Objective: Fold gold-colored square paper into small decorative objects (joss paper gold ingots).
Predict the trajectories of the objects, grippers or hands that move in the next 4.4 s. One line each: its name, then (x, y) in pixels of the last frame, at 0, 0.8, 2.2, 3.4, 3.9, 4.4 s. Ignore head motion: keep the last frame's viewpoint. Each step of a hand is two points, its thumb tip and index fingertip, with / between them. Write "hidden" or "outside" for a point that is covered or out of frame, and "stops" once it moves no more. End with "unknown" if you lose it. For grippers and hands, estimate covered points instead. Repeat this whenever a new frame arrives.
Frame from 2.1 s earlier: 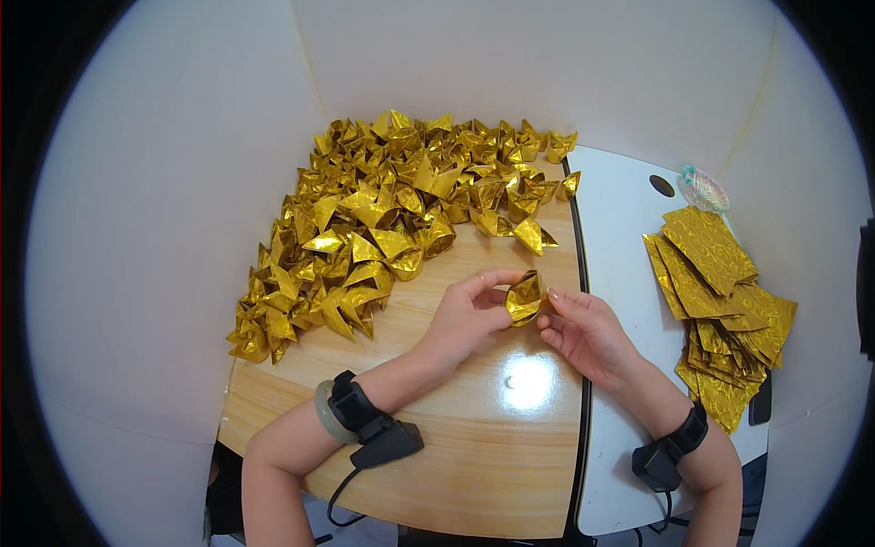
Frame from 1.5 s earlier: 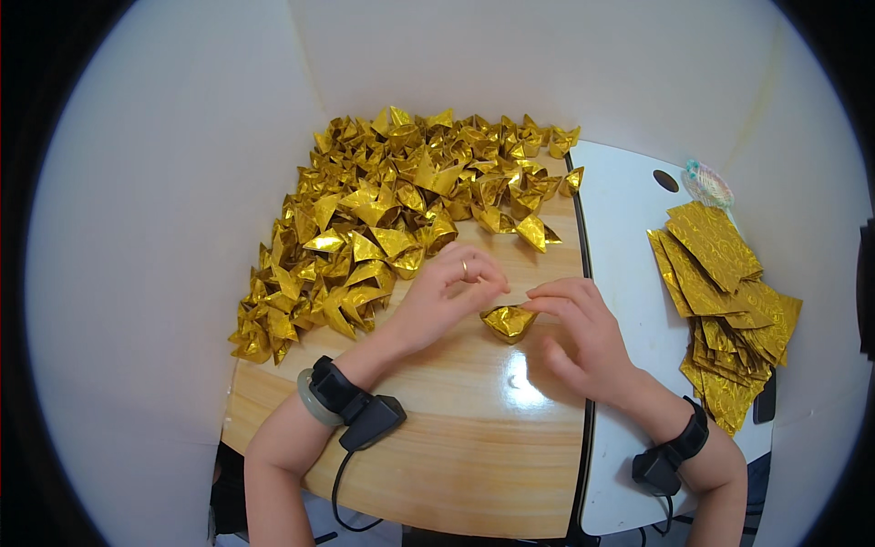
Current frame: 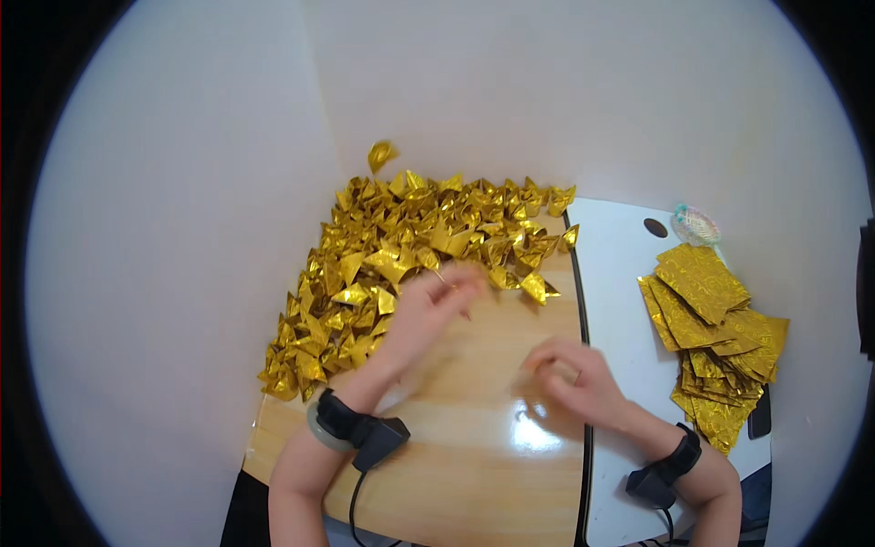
gold foil paper sheet with brown back: (703, 280) (703, 280) (676, 243) (507, 373) (502, 360) (523, 354)
left hand: (469, 289)/(479, 278) (490, 353)/(501, 351) (490, 339)/(502, 338) (488, 409)/(511, 362) (477, 367)/(493, 328) (499, 396)/(509, 341)
right hand: (544, 383)/(528, 369) outside (699, 256)/(683, 250) (542, 386)/(533, 350) (532, 406)/(520, 355) (525, 421)/(534, 340)

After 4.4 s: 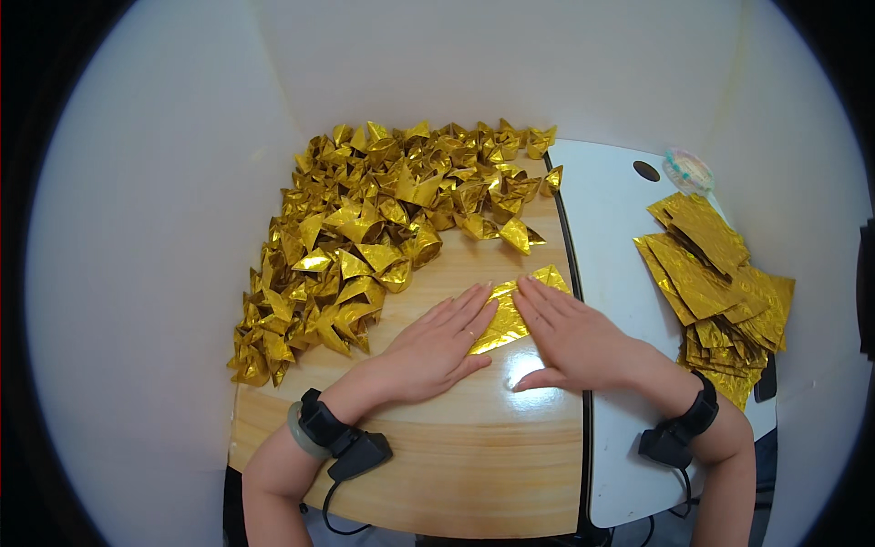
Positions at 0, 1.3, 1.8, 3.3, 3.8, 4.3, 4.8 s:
gold foil paper sheet with brown back: (507, 313) (486, 327) (479, 321) (488, 317) (489, 331) (495, 346) (493, 350)
left hand: (485, 361)/(492, 298) (483, 369)/(484, 353) (483, 351)/(484, 331) (470, 354)/(484, 352) (461, 364)/(460, 351) (466, 357)/(493, 348) (464, 356)/(493, 346)
right hand: (515, 387)/(519, 296) (539, 370)/(532, 354) (536, 345)/(528, 309) (537, 341)/(534, 310) (561, 320)/(534, 284) (564, 316)/(534, 286) (533, 339)/(531, 297)

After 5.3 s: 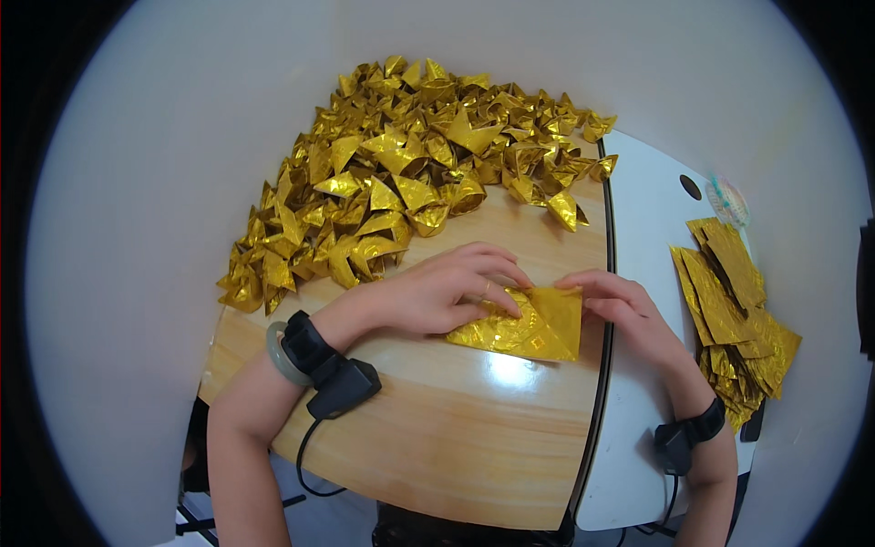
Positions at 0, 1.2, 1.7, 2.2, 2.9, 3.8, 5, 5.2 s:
gold foil paper sheet with brown back: (524, 324) (518, 322) (525, 303) (526, 294) (527, 292) (536, 311) (546, 357) (546, 357)
left hand: (482, 318)/(515, 319) (483, 322)/(515, 285) (484, 313)/(500, 306) (494, 320)/(523, 270) (496, 319)/(514, 259) (514, 317)/(505, 309) (511, 378)/(525, 361) (508, 381)/(528, 361)
right hand: (580, 316)/(562, 286) (547, 335)/(559, 299) (588, 303)/(575, 296) (533, 374)/(551, 276) (548, 339)/(581, 258) (558, 327)/(560, 308) (566, 334)/(570, 325) (566, 335)/(570, 325)

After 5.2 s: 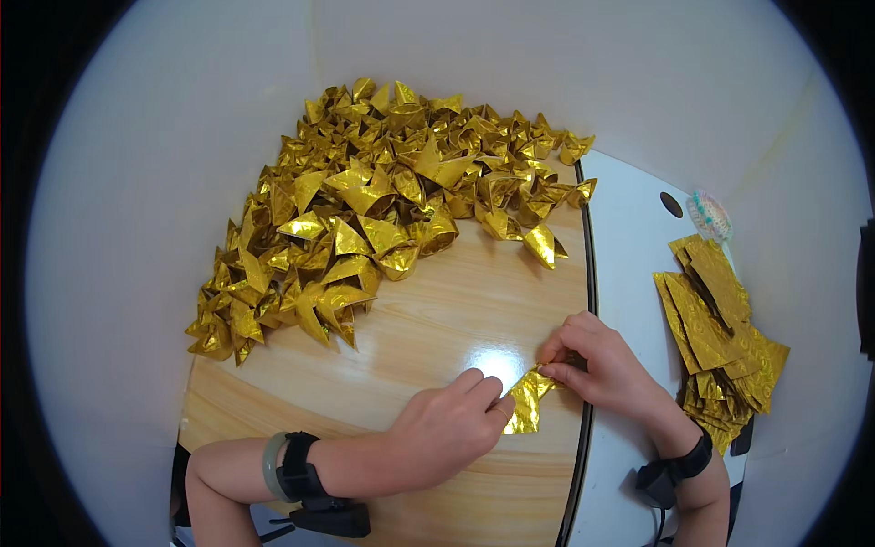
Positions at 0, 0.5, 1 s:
gold foil paper sheet with brown back: (526, 398) (530, 378) (525, 365)
left hand: (489, 424)/(507, 404) (485, 411)/(508, 385) (478, 380)/(517, 352)
right hand: (546, 373)/(551, 363) (541, 359)/(542, 342) (536, 371)/(542, 333)

